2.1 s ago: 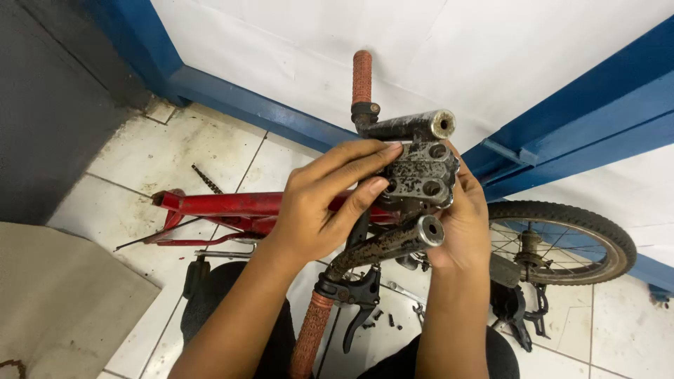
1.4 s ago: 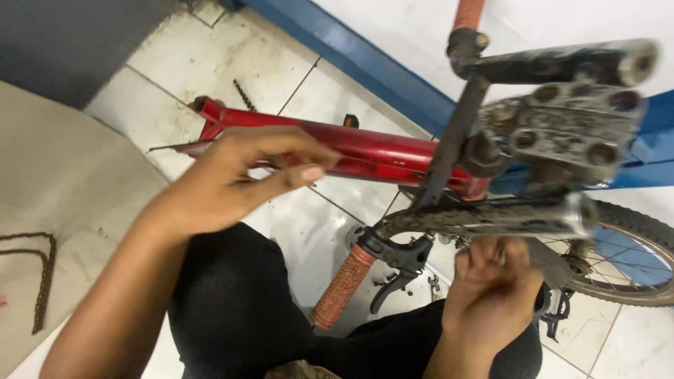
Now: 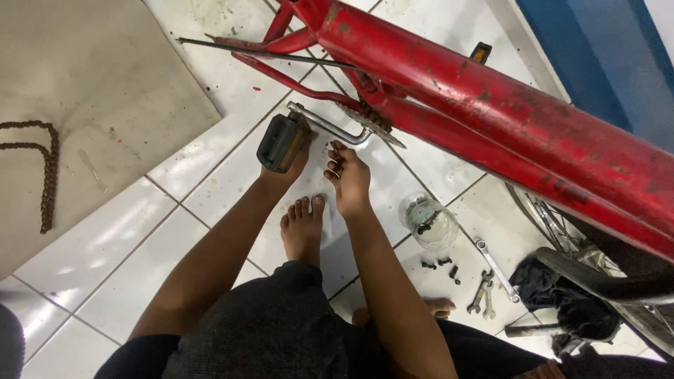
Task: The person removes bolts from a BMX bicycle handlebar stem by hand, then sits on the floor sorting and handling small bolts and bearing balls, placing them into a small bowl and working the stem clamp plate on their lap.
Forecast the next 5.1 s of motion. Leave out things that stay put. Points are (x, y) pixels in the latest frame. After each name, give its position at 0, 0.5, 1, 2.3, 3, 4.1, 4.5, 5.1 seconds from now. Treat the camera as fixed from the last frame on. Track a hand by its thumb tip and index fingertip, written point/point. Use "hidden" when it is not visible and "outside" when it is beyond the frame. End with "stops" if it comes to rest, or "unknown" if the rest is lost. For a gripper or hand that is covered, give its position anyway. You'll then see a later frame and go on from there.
left hand: (315, 154)/(309, 151) (352, 219)/(362, 201) outside unknown
right hand: (340, 150)/(332, 144) (436, 248)/(438, 246) outside unknown

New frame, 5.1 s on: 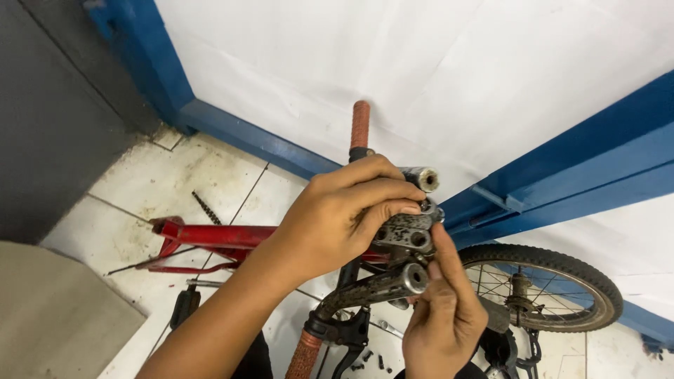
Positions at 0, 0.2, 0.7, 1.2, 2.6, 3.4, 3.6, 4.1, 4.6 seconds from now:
steel stem bolt: hidden hidden hidden (428, 256) (432, 236) (427, 235) (429, 235) stops
steel stem bolt: (424, 204) (431, 206) (435, 208) (433, 203) (436, 205) (411, 196) (408, 207) (403, 214) (394, 209)
left hand: (400, 196)/(422, 190) (408, 200)/(431, 194) (417, 205)/(438, 193) (416, 200)/(435, 183) (429, 202)/(432, 192) (404, 208)/(398, 192) (405, 215)/(404, 199) (398, 226)/(400, 211) (386, 226)/(388, 217)
right hand: (439, 278)/(441, 236) (441, 278)/(436, 239) (434, 276)/(436, 239) (431, 270)/(428, 232) (446, 251)/(435, 226) (430, 254)/(431, 227) (433, 252)/(432, 227) (439, 252)/(437, 228) (432, 248)/(442, 227)

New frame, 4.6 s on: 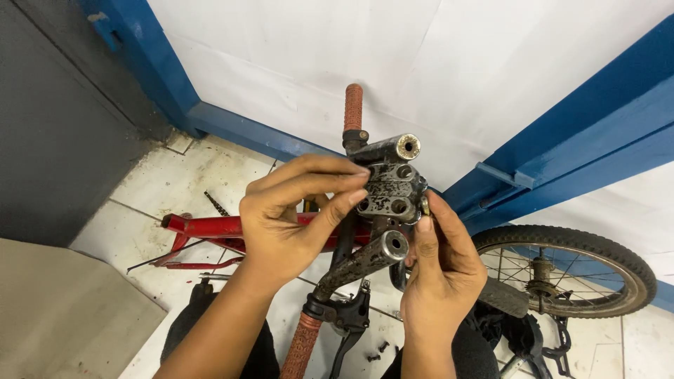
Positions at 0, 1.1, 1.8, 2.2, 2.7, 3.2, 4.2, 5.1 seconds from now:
black BMX handlebar with orange grips: (349, 219) (349, 219) (348, 220) (343, 227) (346, 226) (335, 208) (308, 183) (344, 149)
steel stem bolt: (424, 205) hidden (436, 263) (425, 272) (423, 258) (435, 226) (458, 159) (453, 177)
left hand: (361, 194)/(362, 183) (317, 176)/(342, 158) (302, 166)/(321, 183) (300, 298)/(291, 324) (332, 308)/(320, 331) (314, 302)/(291, 320) (206, 289)/(222, 297) (157, 323)/(143, 360)
right hand: (424, 222)/(434, 200) (474, 246)/(437, 265) (377, 276)/(419, 267) (361, 283)/(411, 275) (364, 256)/(409, 267) (410, 220)/(439, 183) (390, 186)/(436, 188) (389, 189)/(430, 204)

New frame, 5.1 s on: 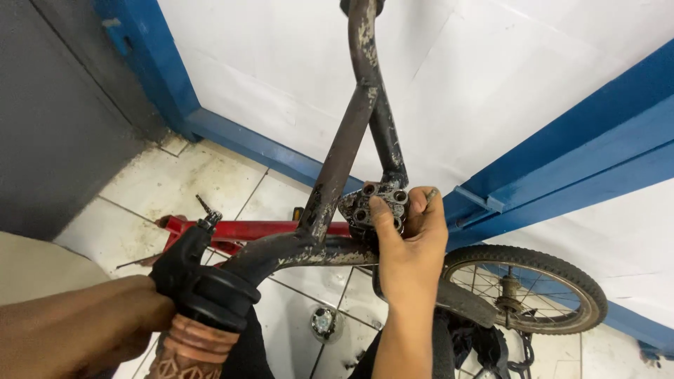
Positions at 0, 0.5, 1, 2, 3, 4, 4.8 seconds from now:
black BMX handlebar with orange grips: (339, 163) (340, 160) (336, 157) (449, 215) (457, 191) (506, 200) (476, 226)
worn four-hole stem clamp plate: (379, 207) (384, 207) (382, 206) (383, 194) (397, 200) (376, 190) (388, 197)
left hand: (163, 309)/(147, 342) (16, 339)/(16, 363) (114, 264)/(164, 230) outside/(327, 335) outside/(349, 305) outside/(408, 322) outside/(583, 341)
right hand: (379, 202)/(412, 216) (384, 201)/(416, 219) (382, 199)/(413, 219) (408, 182)/(419, 212) (379, 190)/(412, 205) (374, 189)/(399, 201) (392, 193)/(428, 206)

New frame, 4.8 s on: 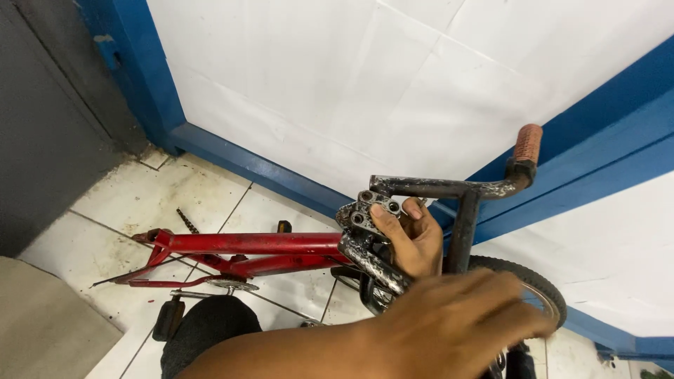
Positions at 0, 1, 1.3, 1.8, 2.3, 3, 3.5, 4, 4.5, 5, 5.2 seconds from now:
black BMX handlebar with orange grips: (462, 237) (464, 255) (465, 259) (464, 259) (463, 253) (463, 258) (465, 258) (464, 259) stops
worn four-hole stem clamp plate: (376, 213) (377, 223) (380, 224) (380, 223) (382, 225) (380, 226) (380, 225) (379, 223) (388, 222) stops
left hand: outside/(545, 331) (376, 198)/(385, 207) (376, 199)/(382, 205) (377, 201)/(385, 199) (379, 201)/(380, 176) (376, 199)/(381, 174) (315, 199)/(331, 158) (326, 181)/(346, 170) (408, 203)/(412, 186) (417, 199)/(417, 204) (416, 186)/(417, 191)
right hand: (379, 209)/(411, 221) (381, 223)/(412, 227) (383, 224)/(414, 227) (382, 223)/(411, 229) (380, 223)/(409, 220) (380, 225)/(408, 225) (379, 225)/(409, 227) (380, 221)/(414, 230) (379, 222)/(384, 214) (374, 222)/(380, 203) (374, 224)/(406, 225)

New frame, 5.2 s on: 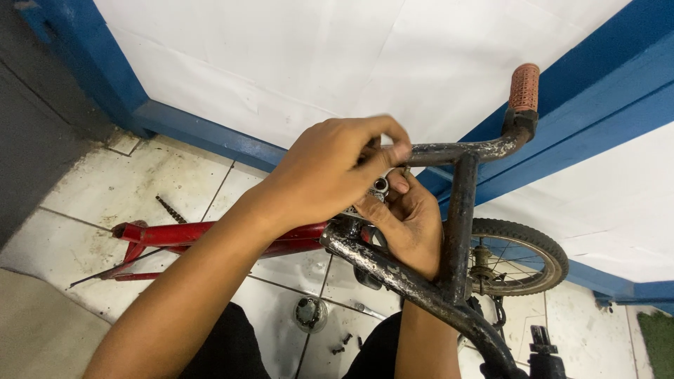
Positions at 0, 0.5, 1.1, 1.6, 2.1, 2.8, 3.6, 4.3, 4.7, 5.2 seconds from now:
black BMX handlebar with orange grips: (460, 230) (465, 230) (464, 234) (461, 232) (481, 228) (364, 148) (305, 153) (275, 151) (270, 169) (268, 172)
worn four-hole stem clamp plate: (376, 191) (364, 198) (365, 199) (362, 196) (355, 191) (361, 192) (364, 203) (362, 199) stops
steel stem bolt: hidden (413, 174) (413, 177) (408, 174) hidden hidden (403, 200) (407, 209) (398, 219) (411, 201)
left hand: (405, 152)/(407, 157) (332, 155)/(364, 132) (317, 185)/(346, 170) (441, 307)/(480, 300) (461, 292)/(489, 250) (314, 235)/(310, 169) (266, 238)/(269, 183) (245, 217)/(238, 187) (238, 225)/(236, 200) (237, 230)/(234, 206)
right hand: (361, 199)/(397, 198) (363, 197)/(405, 199) (364, 199)/(403, 201) (360, 192)/(404, 199) (361, 177)/(392, 173) (349, 185)/(381, 196) (343, 211)/(391, 211) (372, 187)/(396, 223) (368, 191)/(390, 229) (378, 180)/(400, 213)

